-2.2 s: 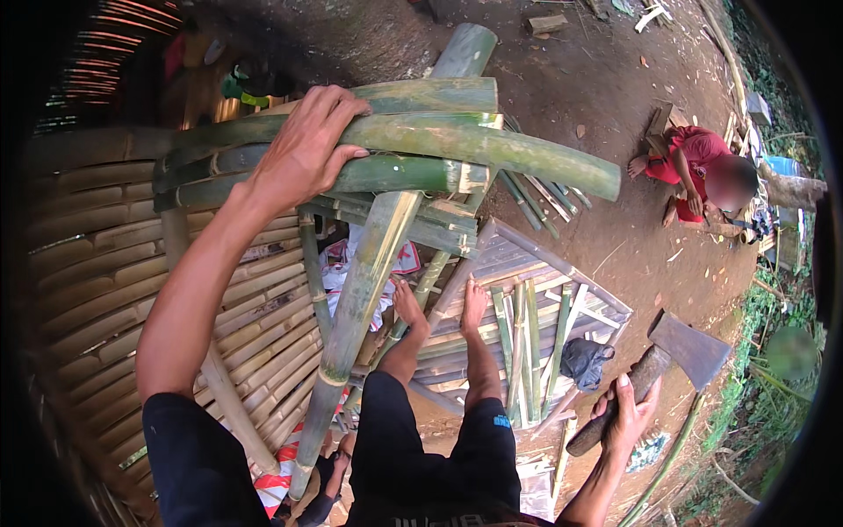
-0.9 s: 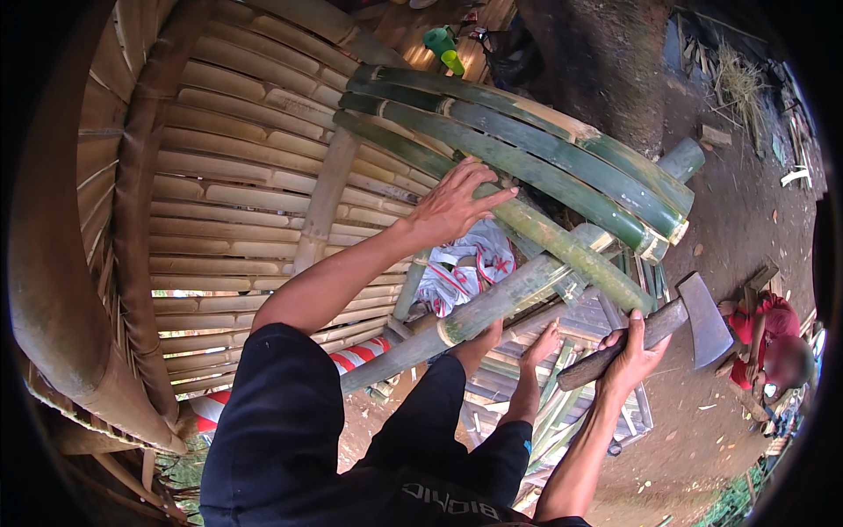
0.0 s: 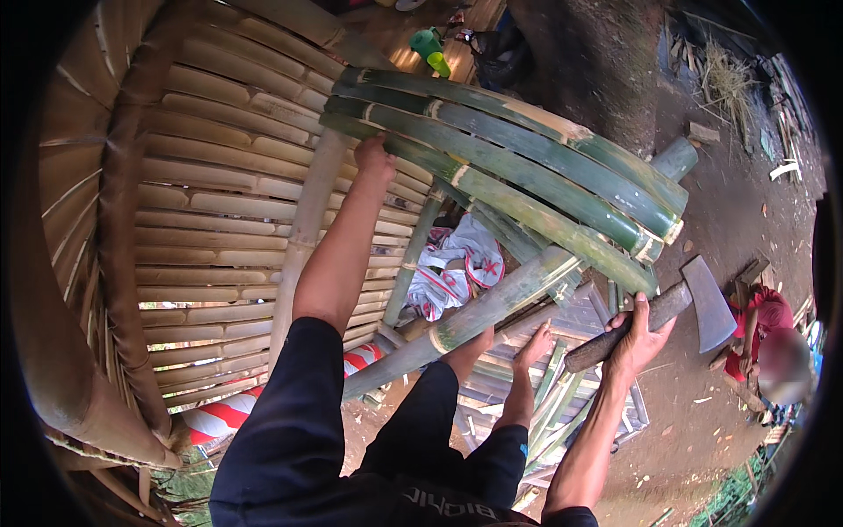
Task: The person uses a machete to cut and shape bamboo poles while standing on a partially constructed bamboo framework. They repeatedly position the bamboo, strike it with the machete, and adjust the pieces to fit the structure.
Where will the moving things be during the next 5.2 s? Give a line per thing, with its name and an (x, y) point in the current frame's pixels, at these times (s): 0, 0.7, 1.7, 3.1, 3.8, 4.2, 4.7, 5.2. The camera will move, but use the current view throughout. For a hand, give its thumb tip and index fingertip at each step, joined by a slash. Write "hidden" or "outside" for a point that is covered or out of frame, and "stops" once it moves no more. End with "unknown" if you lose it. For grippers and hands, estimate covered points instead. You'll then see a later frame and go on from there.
green bamboo slat: (490, 191) (510, 204) (514, 201) (515, 203) (526, 206) stops
left hand: (378, 132)/(376, 130) (367, 132)/(367, 123) (370, 139)/(359, 142) (549, 266)/(548, 255) (564, 214)/(566, 205) (573, 223)/(574, 217) stops

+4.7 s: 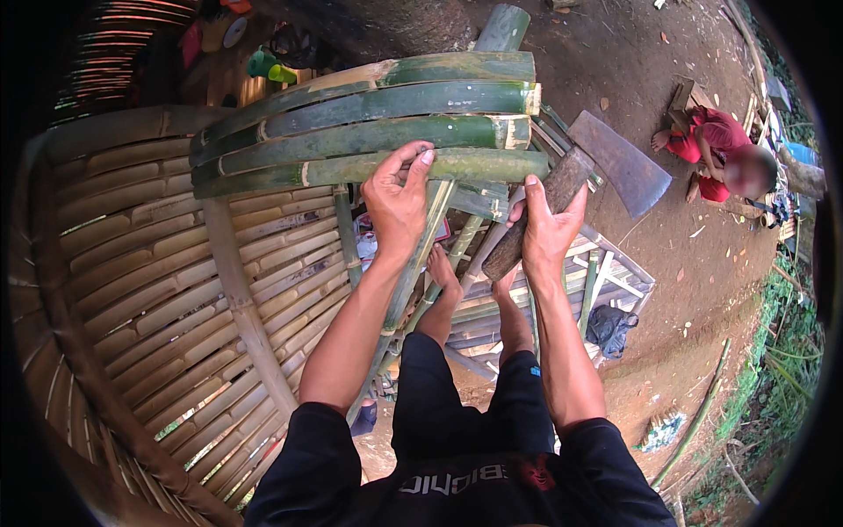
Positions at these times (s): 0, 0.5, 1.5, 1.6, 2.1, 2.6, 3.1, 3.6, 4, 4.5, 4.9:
axe with wooden handle: (573, 170) (573, 170) (571, 166) (574, 165) (578, 161) (490, 158) (475, 153) (568, 163) (507, 167) (488, 163) (476, 156)
green bamboo slat: (371, 167) (369, 168) (357, 170) (352, 168) (358, 169) (346, 170) stops
left hand: (427, 153)/(427, 146) (431, 154)/(429, 147) (437, 156)/(435, 148) (438, 155)/(436, 148) (435, 157)/(434, 148) (435, 159)/(435, 148) (435, 161)/(438, 153) (432, 164)/(427, 143) (404, 171)/(395, 144) stops
right hand: (533, 176)/(549, 171) (532, 177)/(550, 172) (534, 177)/(560, 161) (538, 174)/(559, 166) (550, 178)/(569, 165) (496, 203)/(515, 175) (486, 197)/(505, 177) (543, 190)/(566, 167) (498, 210)/(521, 173) (479, 200)/(494, 167) (482, 194)/(501, 167)

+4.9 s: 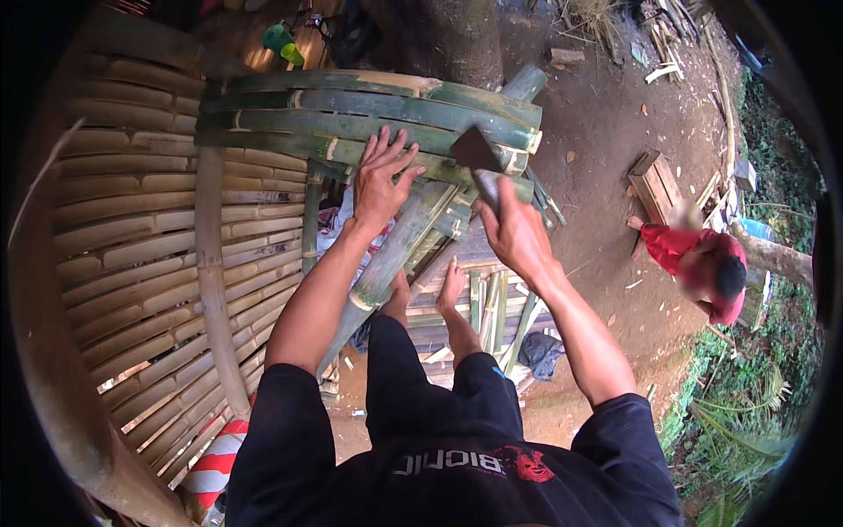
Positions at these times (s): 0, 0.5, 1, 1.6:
axe with wooden handle: (483, 171) (501, 161) (472, 179) (480, 177)

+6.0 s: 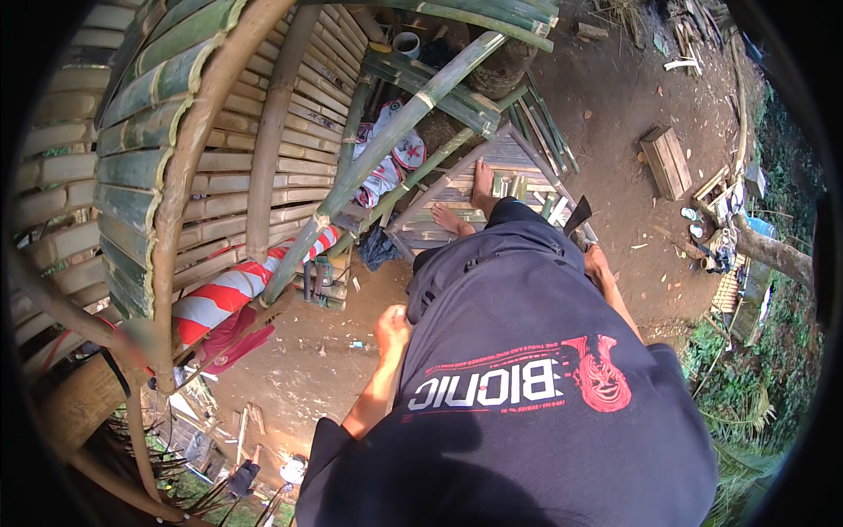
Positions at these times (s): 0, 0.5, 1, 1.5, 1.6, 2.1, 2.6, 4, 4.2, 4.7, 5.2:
axe with wooden handle: (580, 224) (555, 132) (522, 107) (543, 93) (541, 90) (510, 77) (478, 8) outside outside outside outside
green bamboo slat: (441, 11) (441, 11) (441, 11) (441, 11) (441, 11) (441, 11) (395, 6) (398, 6) (398, 7) (403, 7) (413, 7)
right hand: (574, 249)/(586, 253) (546, 156)/(541, 139) (512, 125)/(509, 119) (525, 101)/(527, 101) (521, 92)/(521, 93) (485, 85)/(489, 83) (470, 13)/(483, 29) outside outside outside outside

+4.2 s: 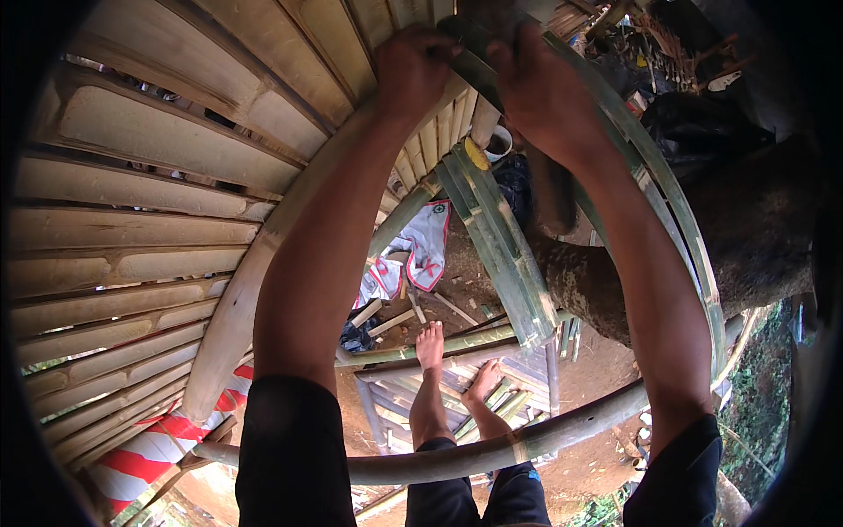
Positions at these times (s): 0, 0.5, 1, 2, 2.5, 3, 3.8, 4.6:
axe with wooden handle: (527, 86) (544, 102) (546, 103) (517, 91) (525, 94) (534, 97) (578, 121) (693, 438)
green bamboo slat: (586, 198) (591, 202) (604, 217) (588, 190) (614, 188) (605, 201) (612, 211) (664, 330)
left hand: (454, 49)/(452, 40) (458, 49)/(454, 42) (454, 47)/(450, 35) (503, 116)/(512, 127) (504, 109)/(513, 112) (513, 120)/(519, 127) (519, 112)/(522, 128) (501, 318)/(504, 293)
right hand: (498, 41)/(519, 45) (506, 27)/(523, 29) (513, 52)/(523, 63) (484, 56)/(504, 67) (481, 41)/(493, 54) (488, 61)/(505, 81) (537, 74)/(551, 84) (685, 453)/(690, 429)

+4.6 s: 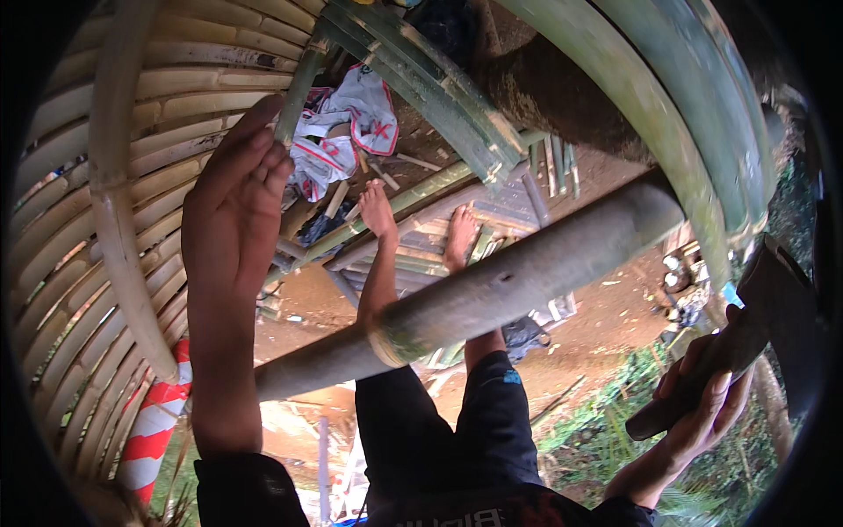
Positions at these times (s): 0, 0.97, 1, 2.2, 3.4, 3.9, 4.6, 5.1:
axe with wooden handle: (744, 336) (487, 375) (482, 372) (480, 280) (496, 164) stops
green bamboo slat with brown streak: hidden (473, 275) (473, 275) (473, 275) (473, 275) (493, 296) (573, 367) (431, 291)
left hand: (250, 135)/(273, 99) (340, 153)/(365, 122) (343, 151)/(368, 123) (285, 227)/(314, 176) unknown
right hand: (729, 367)/(736, 309) (475, 382)/(483, 376) (473, 375)/(481, 370) (472, 284)/(479, 288) (446, 301)/(458, 307) (470, 323)/(473, 314) (493, 449)/(496, 436) (513, 454)/(519, 430)

